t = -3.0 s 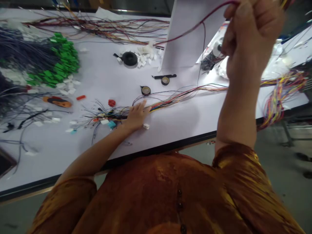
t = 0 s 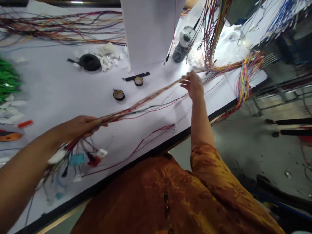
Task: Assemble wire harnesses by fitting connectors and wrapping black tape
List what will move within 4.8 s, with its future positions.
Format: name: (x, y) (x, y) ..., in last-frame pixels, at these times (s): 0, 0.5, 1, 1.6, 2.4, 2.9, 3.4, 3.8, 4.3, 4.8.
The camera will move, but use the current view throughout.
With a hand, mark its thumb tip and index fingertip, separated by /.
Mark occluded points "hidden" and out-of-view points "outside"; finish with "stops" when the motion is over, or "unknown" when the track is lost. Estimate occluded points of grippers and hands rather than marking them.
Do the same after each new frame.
multicolored wire bundle with connectors: (149, 99) (143, 102) (137, 97) (134, 96) (136, 90) (138, 96) (139, 90) (140, 86) (135, 85) (138, 87)
black branched wire: hidden hidden (105, 113) (100, 114) (123, 127) (115, 129) (117, 134) (116, 137) (115, 138) (110, 136)
small black tape roll: (119, 95) (119, 95) (119, 95) (119, 95) (119, 95) (119, 95) (118, 87) (117, 81) (118, 78) (118, 78)
left hand: (105, 126)/(107, 130) (99, 122)/(95, 116) unknown
right hand: (187, 75)/(186, 81) (149, 108)/(145, 105) (147, 104)/(144, 105) (133, 97)/(134, 100) (111, 120)/(104, 120) (94, 126)/(86, 123) unknown

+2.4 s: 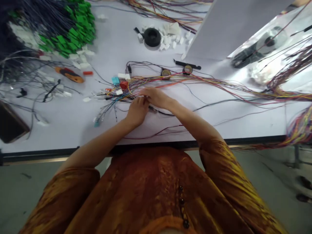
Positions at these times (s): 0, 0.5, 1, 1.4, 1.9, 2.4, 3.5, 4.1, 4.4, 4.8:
multicolored wire bundle with connectors: (180, 79) (180, 86) (182, 80) (184, 77) (180, 74) (183, 76) stops
black branched wire: (154, 109) (147, 108) (147, 112) (145, 114) (144, 115) (142, 111) (146, 107) stops
small black tape roll: (166, 74) (166, 74) (167, 68) (168, 63) (170, 60) stops
left hand: (146, 106)/(147, 103) (140, 107)/(141, 108) (150, 115)/(151, 115) (151, 119)/(151, 120) (149, 119)/(150, 120) (105, 109)/(105, 104) (92, 103)/(92, 105) (89, 102)/(87, 100) (166, 128)/(166, 127) (191, 105)/(190, 108)
right hand: (148, 98)/(144, 95) (133, 97)/(128, 92) unknown

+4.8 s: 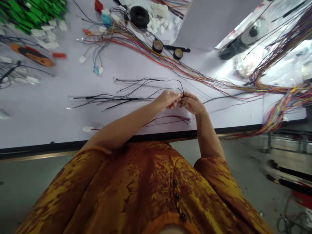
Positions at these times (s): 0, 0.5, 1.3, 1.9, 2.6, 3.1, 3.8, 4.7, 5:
black branched wire: (134, 99) (140, 98) (140, 95) (141, 91) (139, 95) (146, 96) (134, 103) (129, 104) (129, 104)
left hand: (179, 94)/(178, 97) (173, 95)/(174, 99) (170, 97)/(171, 96) (167, 96)/(167, 93) (72, 77)/(68, 68) (68, 96)/(66, 96) (65, 103)/(61, 96) (58, 105)/(56, 103) (44, 93)/(37, 88)
right hand: (182, 100)/(181, 97) (184, 96)/(183, 96) (182, 93)/(184, 96) (180, 92)/(181, 98) (187, 82)/(190, 95) (167, 91)/(169, 89) (145, 103)/(146, 104) (138, 105)/(137, 106) (134, 107)/(136, 109)

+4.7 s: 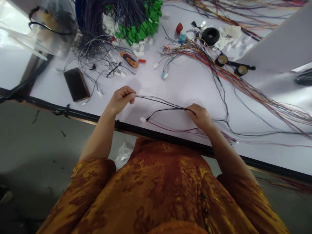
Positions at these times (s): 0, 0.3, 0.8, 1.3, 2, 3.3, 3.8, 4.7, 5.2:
dark red wire with white connector: (184, 131) (184, 131) (184, 131) (184, 131) (184, 131) (172, 122) (193, 122) (186, 120) (184, 115)
black branched wire: (180, 108) (182, 108) (197, 98) (189, 104) (198, 98) (191, 100) (193, 99) (192, 103) (195, 103)
left hand: (135, 95)/(134, 94) (134, 86)/(132, 82) (145, 94)/(144, 90) (142, 83)/(140, 82) (145, 90)/(140, 91) (143, 112)/(140, 109) (141, 108)/(139, 106) (146, 109)/(140, 104) (145, 106)/(140, 104)
right hand: (187, 111)/(184, 111) (185, 112)/(184, 113) (202, 99)/(196, 101) (195, 106)/(190, 107) (205, 92)/(197, 100) (150, 95)/(150, 97) (153, 109)/(154, 112) (163, 111)/(162, 108) (245, 112)/(238, 108)

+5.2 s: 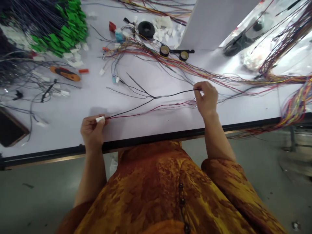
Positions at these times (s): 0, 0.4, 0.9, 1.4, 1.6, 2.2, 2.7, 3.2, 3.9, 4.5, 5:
dark red wire with white connector: (151, 111) (150, 113) (150, 118) stops
black branched wire: (155, 98) (156, 111) (155, 118) (153, 120) (151, 121) (149, 120) (153, 114) stops
bright red wire with white connector: (154, 59) (154, 59) (154, 59) (154, 59) (164, 59) (163, 46) (165, 44) (188, 11) (193, 56) (175, 84) (171, 89)
left hand: (105, 119)/(98, 118) (104, 119)/(99, 119) (123, 126)/(124, 123) (123, 128)/(125, 123) (122, 129)/(126, 125) (121, 128)/(123, 124) (130, 88)/(137, 83) unknown
right hand: (195, 91)/(190, 89) (192, 114)/(193, 110) (168, 114)/(167, 113) (180, 73)/(178, 72) (171, 71)/(169, 74) (167, 49)/(164, 51) (170, 55)/(165, 60) (201, 17)/(195, 30) (188, 74)/(183, 72) (175, 87)/(167, 87) (172, 91)/(166, 96)

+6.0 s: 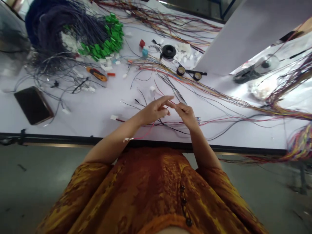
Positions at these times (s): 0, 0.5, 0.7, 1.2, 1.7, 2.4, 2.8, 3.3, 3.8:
dark red wire with white connector: (158, 124) (158, 124) (158, 124) (140, 123) (158, 121) (159, 122) (161, 121) (153, 124) (157, 122)
bright red wire with white connector: (168, 104) (158, 97) (159, 100) (157, 102) (159, 101) (161, 101) (162, 102) (157, 108) (157, 108)
left hand: (169, 113)/(175, 98) (121, 108)/(129, 112) (114, 113)/(120, 109) (115, 119)/(114, 116) (109, 117)/(109, 115) (114, 120)/(113, 117) (116, 121)/(115, 119) (114, 124)/(115, 122) (123, 119)/(126, 107)
right hand: (174, 107)/(170, 108) (150, 112)/(147, 104) (133, 111)/(131, 107) (128, 118)/(125, 119) (120, 118)/(123, 122) (120, 120)/(123, 123) (122, 119)/(124, 123) (169, 100)/(166, 100) (205, 84)/(202, 84)

